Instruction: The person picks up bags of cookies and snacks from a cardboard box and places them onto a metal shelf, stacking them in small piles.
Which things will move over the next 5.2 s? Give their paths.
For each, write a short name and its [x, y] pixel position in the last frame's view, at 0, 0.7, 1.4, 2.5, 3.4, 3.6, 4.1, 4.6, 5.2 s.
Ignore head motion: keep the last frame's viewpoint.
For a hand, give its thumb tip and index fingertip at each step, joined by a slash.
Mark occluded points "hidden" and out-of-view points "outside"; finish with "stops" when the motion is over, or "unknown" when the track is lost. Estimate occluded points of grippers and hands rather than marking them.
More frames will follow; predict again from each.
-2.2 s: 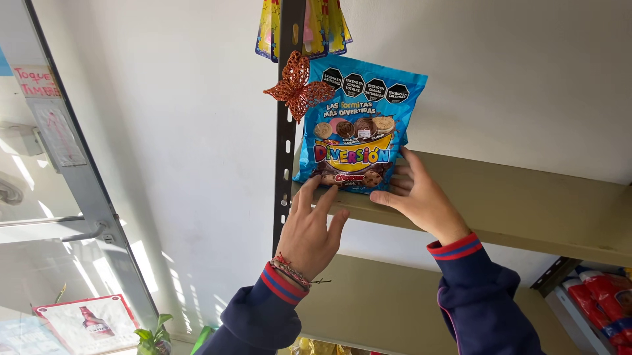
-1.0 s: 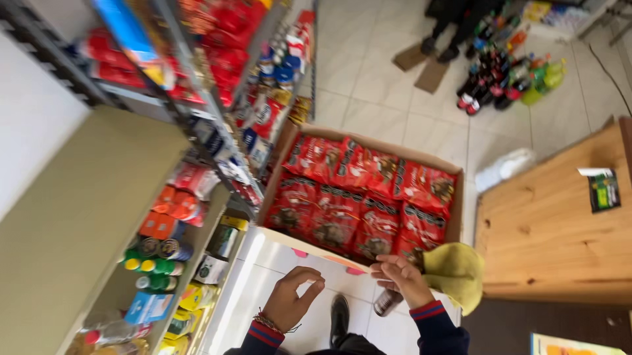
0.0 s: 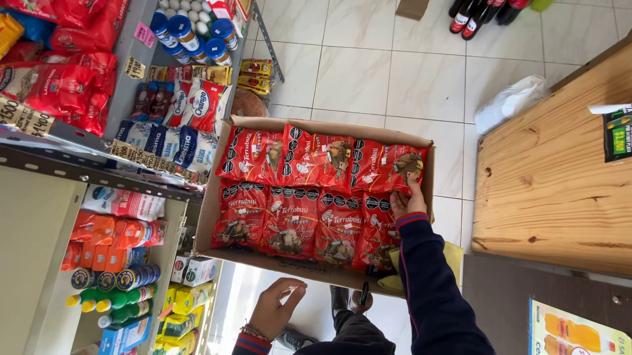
red Terrabusi cookie bag: [389, 167] [387, 214] [341, 225] outside hidden hidden hidden hidden hidden
left hand: [302, 288]/[306, 287] [335, 223]/[345, 238] [338, 232]/[322, 208] outside unknown
right hand: [411, 177]/[407, 184] [387, 231]/[386, 232] [404, 211]/[369, 204] outside unknown

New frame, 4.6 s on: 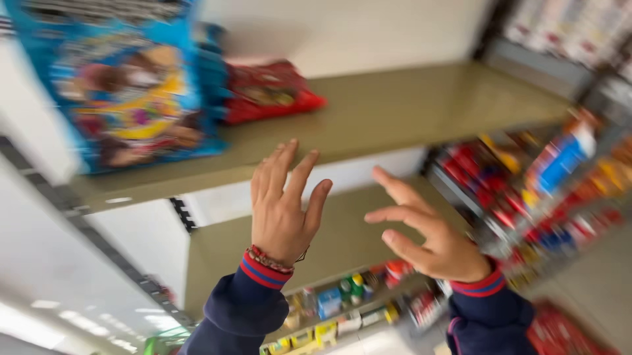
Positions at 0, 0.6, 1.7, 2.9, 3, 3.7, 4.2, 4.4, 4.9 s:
red Terrabusi cookie bag: outside outside outside outside [529, 344] [407, 216] [344, 94] [305, 67] [276, 75]
left hand: [327, 180]/[315, 154] outside outside outside/[584, 337] [577, 335]/[548, 312] [382, 225]/[362, 203] [320, 159]/[293, 113] [277, 102]/[267, 72] [264, 116]/[261, 98]
right hand: [386, 236]/[367, 218] outside outside outside outside/[563, 333] [447, 218]/[442, 204] [372, 72]/[370, 70] [321, 34]/[321, 35] [272, 15]/[297, 7]

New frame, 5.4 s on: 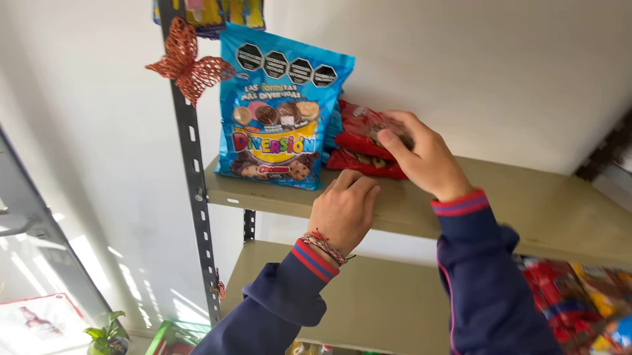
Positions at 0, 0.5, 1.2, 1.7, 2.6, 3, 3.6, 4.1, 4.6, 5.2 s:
red Terrabusi cookie bag: outside outside outside outside outside outside [513, 268] [406, 99] [377, 107] [377, 101]
left hand: [375, 189]/[373, 189] outside outside outside outside outside [485, 289]/[447, 235] [388, 137]/[379, 99] [365, 146]/[361, 125] [384, 158]/[375, 154]
right hand: [381, 134]/[382, 114] outside outside outside outside outside [570, 262]/[545, 260] [436, 71]/[423, 83] [407, 56]/[402, 71] [411, 132]/[391, 100]

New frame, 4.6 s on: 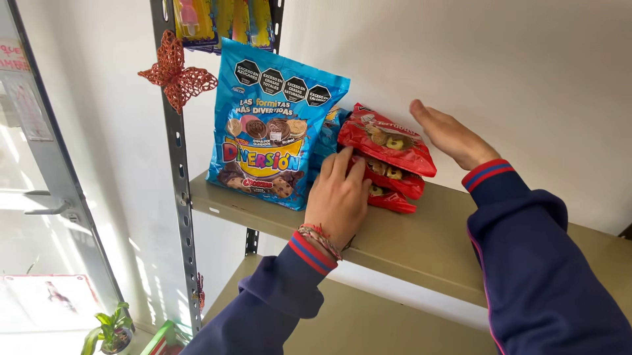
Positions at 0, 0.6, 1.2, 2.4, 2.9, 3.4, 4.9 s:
red Terrabusi cookie bag: hidden hidden hidden hidden outside outside [473, 208]
left hand: [365, 179]/[363, 158] [379, 194]/[372, 189] outside outside outside outside [377, 237]/[381, 198]
right hand: [413, 96]/[415, 109] [400, 171]/[390, 137] outside outside outside outside [517, 163]/[507, 164]

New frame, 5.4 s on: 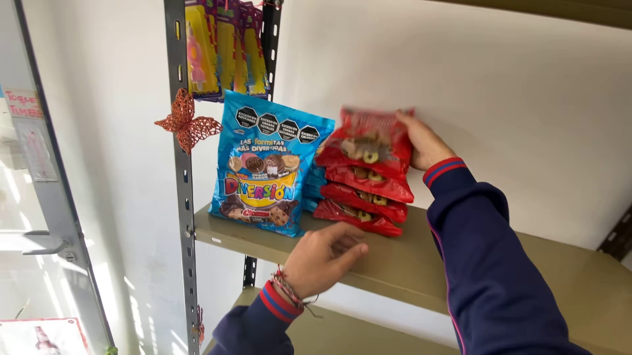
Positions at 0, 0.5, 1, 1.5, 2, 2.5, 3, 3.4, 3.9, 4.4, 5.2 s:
red Terrabusi cookie bag: [368, 141] [362, 146] [376, 154] stops
red Terrabusi cookie bag: outside outside outside outside outside outside outside hidden outside outside [444, 333]
left hand: [365, 249]/[362, 240] [364, 248]/[361, 243] [392, 273]/[395, 273] outside outside outside outside outside outside outside [430, 350]/[404, 343]
right hand: [393, 111]/[381, 120] [383, 165]/[375, 138] [440, 310]/[417, 277] outside unknown

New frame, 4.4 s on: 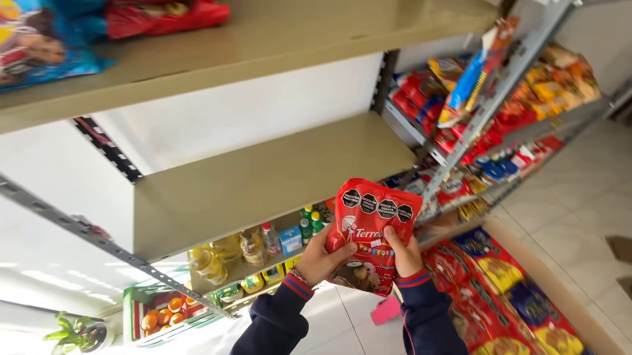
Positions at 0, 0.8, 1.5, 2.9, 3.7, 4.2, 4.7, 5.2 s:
red Terrabusi cookie bag: [369, 237] [288, 90] outside hidden hidden hidden hidden outside
red Terrabusi cookie bag: [472, 311] [472, 311] [472, 311] [472, 311] [468, 328] [527, 327] [588, 206] [458, 57]
left hand: [367, 249]/[357, 233] [268, 99]/[255, 112] [166, 43]/outside [464, 227]/[464, 214] [457, 328]/[449, 312] [541, 323]/[520, 295] [614, 207]/[601, 175] [481, 33]/outside
right hand: [384, 226]/[386, 223] [313, 42]/[306, 43] outside [497, 233]/[508, 226] [458, 322]/[464, 336] [523, 345]/[527, 338] [605, 215]/[611, 202] [513, 44]/[509, 24]

